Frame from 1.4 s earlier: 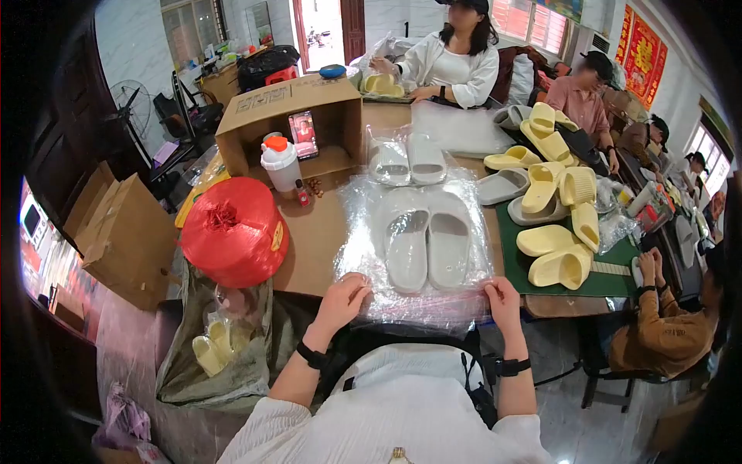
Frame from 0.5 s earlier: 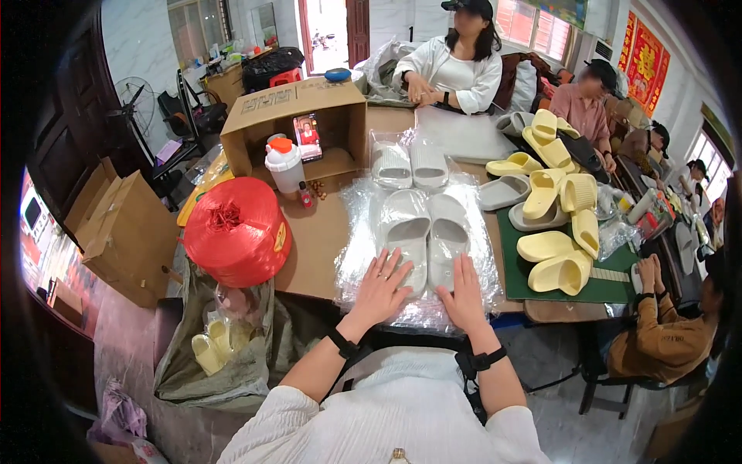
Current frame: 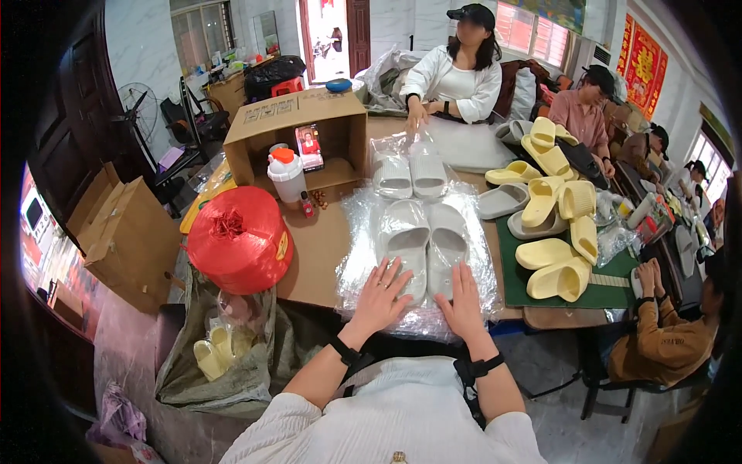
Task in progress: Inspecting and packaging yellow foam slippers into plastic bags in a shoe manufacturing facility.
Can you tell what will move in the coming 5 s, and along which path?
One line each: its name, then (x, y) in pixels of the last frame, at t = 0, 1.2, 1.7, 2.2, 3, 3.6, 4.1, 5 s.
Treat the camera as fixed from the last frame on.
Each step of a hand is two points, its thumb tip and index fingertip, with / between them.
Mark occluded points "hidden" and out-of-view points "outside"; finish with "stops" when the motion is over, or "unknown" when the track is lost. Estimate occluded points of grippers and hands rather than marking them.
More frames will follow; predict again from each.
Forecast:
pair of gray slippers in a clear bag: (424, 249) (424, 249) (424, 249) (424, 249) (432, 248) (450, 248) (172, 229) (208, 295)

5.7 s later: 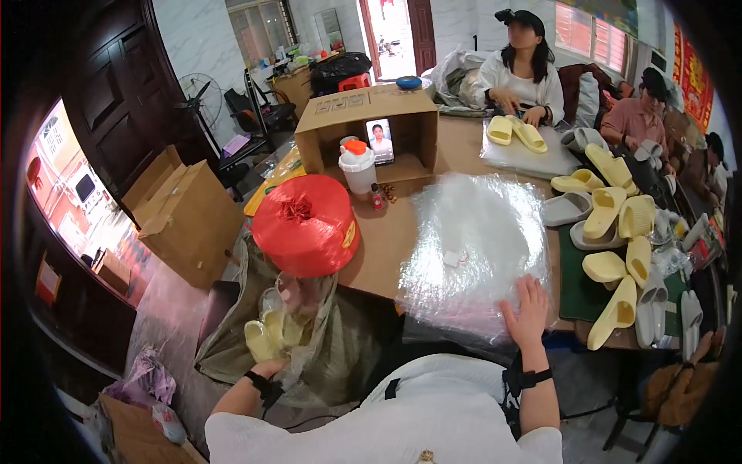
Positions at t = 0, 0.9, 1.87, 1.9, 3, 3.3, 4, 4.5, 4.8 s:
yellow foam slipper: (614, 312) (614, 312) (614, 312) (614, 312) (607, 212) (568, 249) (465, 250) (457, 256) (456, 252)
yellow foam slipper: (604, 268) (604, 268) (604, 268) (604, 268) (577, 230) (515, 268) (525, 271) (504, 272) (513, 252)
left hand: (292, 364)/(299, 355) (307, 316)/(303, 313) (465, 293)/(466, 268) (465, 293)/(465, 267) (471, 292)/(472, 267) (472, 293)/(472, 268) (473, 292)/(471, 266) (468, 293)/(465, 275) (472, 292)/(469, 273)
right hand: (505, 304)/(521, 281) (505, 305)/(522, 283) (542, 303)/(558, 290) (556, 301)/(572, 292) (599, 247)/(611, 228) (591, 248)/(586, 223) (452, 258)/(462, 236) (490, 284)/(512, 269) (477, 261)/(510, 251)

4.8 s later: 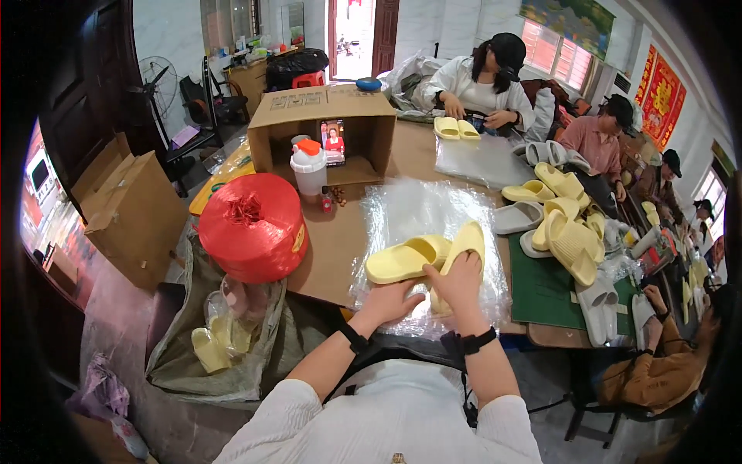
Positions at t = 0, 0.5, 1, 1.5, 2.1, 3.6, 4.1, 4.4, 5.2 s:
yellow foam slipper: (408, 259) (425, 248) (427, 249) (428, 246) (443, 275) (514, 313) (512, 316) (513, 316) (551, 326)
yellow foam slipper: (463, 258) (477, 239) (469, 265) (467, 264) (480, 263) (543, 309) (543, 317) (544, 318) (570, 313)
clear plastic bag: (429, 244) (429, 244) (429, 244) (429, 244) (429, 244) (429, 244) (429, 244) (428, 259) (433, 259)
left hand: (422, 297)/(419, 278) (422, 297)/(424, 269) (420, 297)/(421, 271) (422, 298)/(423, 273) (422, 296)/(421, 271) (422, 307)/(421, 274) (420, 321)/(429, 300) (410, 294)/(419, 289) (414, 293)/(411, 291)
right hand: (427, 267)/(460, 257) (455, 250)/(471, 243) (442, 257)/(469, 252) (436, 248)/(460, 249) (460, 273)/(470, 264) (530, 315)/(533, 325) (528, 314)/(531, 327) (528, 316)/(531, 329) (558, 330)/(555, 330)

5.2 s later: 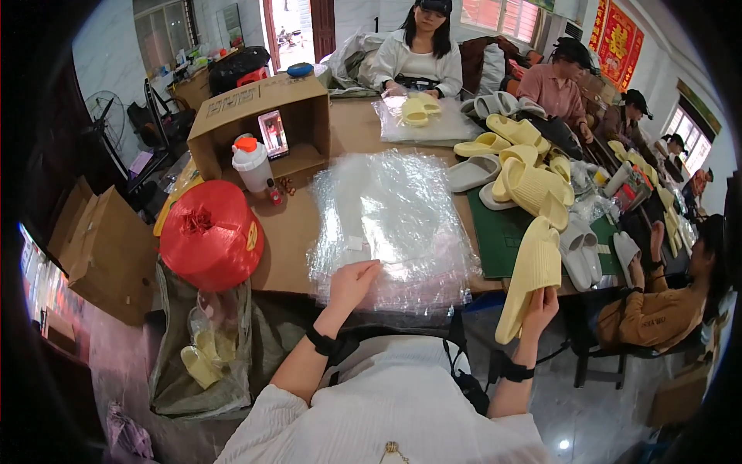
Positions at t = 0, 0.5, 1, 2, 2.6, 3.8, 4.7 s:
yellow foam slipper: (527, 278) (423, 341) (420, 310) (416, 299) (379, 235) (371, 227) (371, 227)
yellow foam slipper: (547, 262) (443, 290) (457, 280) (453, 268) (422, 226) (414, 232) (414, 232)
left hand: (378, 268)/(376, 266) (373, 256)/(378, 262) (395, 286)/(394, 260) (402, 284)/(417, 275) (406, 309)/(428, 305) (355, 305)/(367, 293) (309, 283)/(318, 278)
right hand: (538, 282)/(535, 281) (451, 323)/(448, 309) (438, 297)/(448, 300) (438, 285)/(448, 291) (403, 235)/(411, 237) (404, 315)/(405, 297) (456, 279)/(454, 278)

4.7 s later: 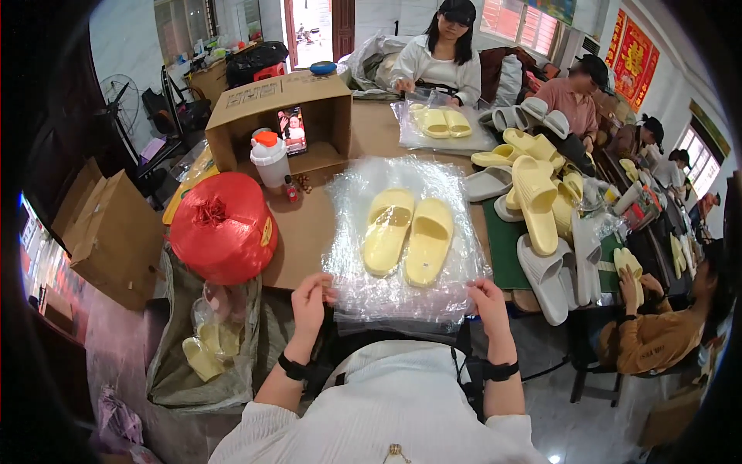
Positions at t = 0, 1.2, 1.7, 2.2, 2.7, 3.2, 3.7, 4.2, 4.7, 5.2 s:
yellow foam slipper: (387, 231) (393, 234) (393, 234) (394, 233) (400, 239) (398, 255) (410, 241) (242, 212) (202, 317) (240, 348)
yellow foam slipper: (429, 241) (433, 244) (433, 244) (437, 242) (437, 252) (437, 266) (468, 244) (299, 201) (220, 328) (250, 350)
clear plastic bag: (406, 244) (409, 244) (409, 244) (410, 240) (409, 243) (413, 256) (437, 242) (264, 206) (210, 327) (241, 350)
left hand: (322, 282)/(331, 278) (351, 271)/(356, 278) (347, 296)/(351, 297) (344, 279)/(349, 273) (360, 284)/(351, 282) (367, 269)/(384, 268) (401, 298)/(400, 273) (255, 278)/(238, 253) (200, 345)/(194, 331) (234, 366)/(232, 351)
right hand: (467, 288)/(465, 287) (473, 289)/(468, 293) (475, 294)/(470, 297) (494, 276)/(489, 276) (465, 288)/(476, 292) (457, 291)/(455, 281) (438, 297)/(450, 277) (427, 301)/(445, 262) stops

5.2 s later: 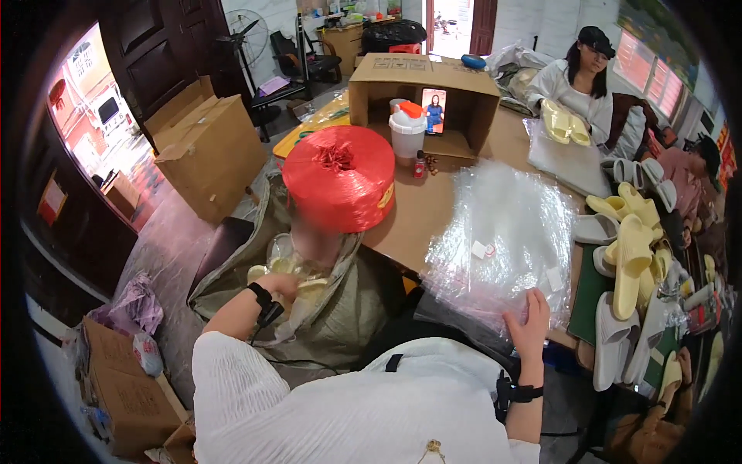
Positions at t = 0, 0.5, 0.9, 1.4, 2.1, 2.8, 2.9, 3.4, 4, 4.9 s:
clear plastic bag: (305, 295) (305, 276) stops
yellow foam slipper: (632, 264) (632, 264) (632, 264) (632, 264) (629, 255) (665, 205) (666, 206) (528, 222) (501, 249) (494, 253)
yellow foam slipper: (652, 286) (652, 286) (652, 286) (652, 286) (652, 286) (609, 235) (605, 237) (552, 249) (542, 253) (541, 254)
left hand: (291, 306)/(295, 292) (301, 292)/(300, 269) (415, 319)/(427, 278) (484, 287)/(494, 262) (486, 291)/(493, 264) (489, 291)/(495, 265) (489, 291)/(495, 265) (490, 291)/(498, 265) (486, 280)/(496, 265) outside
right hand: (508, 316)/(531, 292) (503, 316)/(528, 296) (502, 315)/(528, 294) (496, 311)/(523, 291) (605, 289)/(639, 283) (631, 257)/(654, 243) (628, 259)/(651, 244) (507, 263)/(544, 245) (514, 265)/(534, 255) (523, 265)/(536, 258)

